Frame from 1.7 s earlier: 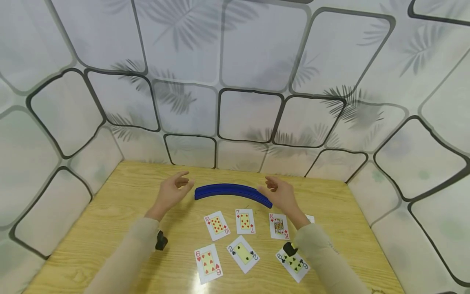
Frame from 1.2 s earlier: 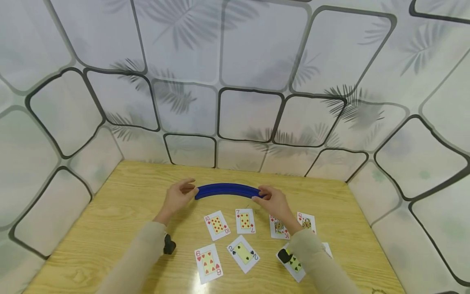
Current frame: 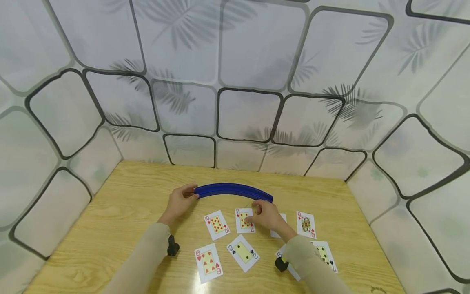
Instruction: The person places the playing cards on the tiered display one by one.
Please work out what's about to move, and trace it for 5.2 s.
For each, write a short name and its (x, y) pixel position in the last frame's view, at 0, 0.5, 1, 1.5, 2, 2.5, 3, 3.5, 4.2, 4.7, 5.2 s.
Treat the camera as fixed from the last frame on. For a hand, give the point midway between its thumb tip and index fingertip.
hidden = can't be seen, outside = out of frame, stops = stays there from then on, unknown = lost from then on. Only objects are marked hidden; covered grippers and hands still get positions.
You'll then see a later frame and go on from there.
seven of diamonds playing card: (245, 220) (245, 220) (245, 221) (245, 220) (246, 216) (244, 211) (241, 201) (234, 196) (222, 186) (214, 181) (209, 177)
right hand: (248, 212) (247, 215) (247, 215) (247, 215) (250, 209) (250, 203) (248, 194) (241, 189) (229, 180) (220, 175) (215, 171)

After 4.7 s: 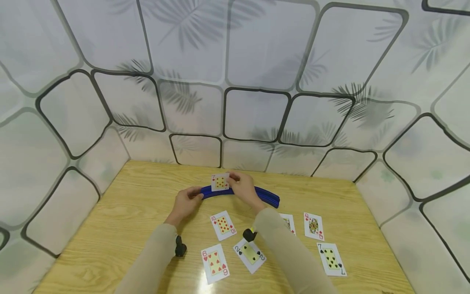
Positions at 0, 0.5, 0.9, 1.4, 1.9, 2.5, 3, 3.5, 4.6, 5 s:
seven of diamonds playing card: (220, 182) (215, 177) (213, 177) stops
right hand: (227, 176) (221, 172) (218, 172) (216, 173) (217, 173) (218, 175) (218, 174) (222, 177) (222, 207) (222, 216)

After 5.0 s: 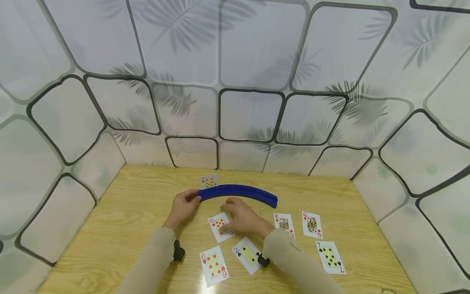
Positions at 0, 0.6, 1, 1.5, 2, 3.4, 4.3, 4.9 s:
ten of diamonds playing card: (221, 227) (221, 226) (221, 226) (221, 222) (222, 220) (217, 197) (213, 189) (212, 188)
right hand: (219, 218) (221, 222) (221, 222) (221, 217) (223, 209) (222, 191) (218, 184) (217, 183)

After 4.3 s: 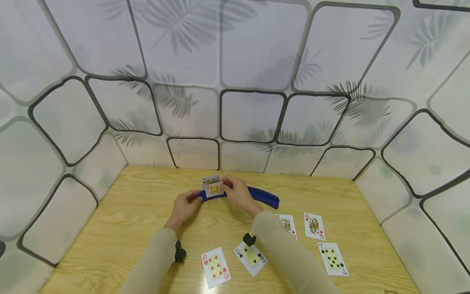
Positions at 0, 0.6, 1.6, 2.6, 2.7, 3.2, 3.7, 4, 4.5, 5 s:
right hand: (220, 185) (218, 184) (217, 186) (221, 191) (222, 193) (217, 203) (214, 224) (213, 237) (217, 251) (218, 255)

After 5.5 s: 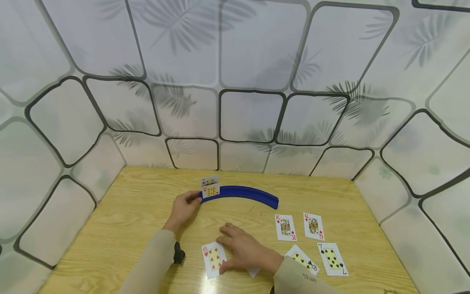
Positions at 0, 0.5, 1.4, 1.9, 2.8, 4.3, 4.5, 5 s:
six of hearts playing card: (214, 260) (214, 258) (214, 258) (214, 257) (214, 256) (224, 205) (225, 199) (230, 192)
right hand: (218, 255) (218, 253) (218, 253) (219, 253) (217, 248) (231, 198) (232, 194) (235, 186)

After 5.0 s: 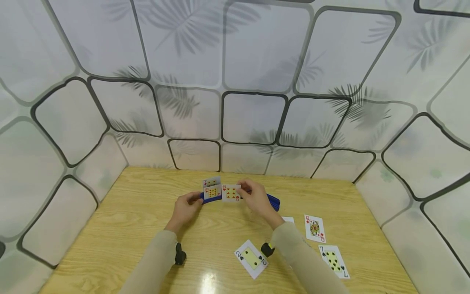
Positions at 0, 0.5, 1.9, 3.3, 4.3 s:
six of hearts playing card: (231, 194) (234, 186) (232, 181) stops
right hand: (237, 187) (238, 180) (235, 177) (237, 178) (242, 191)

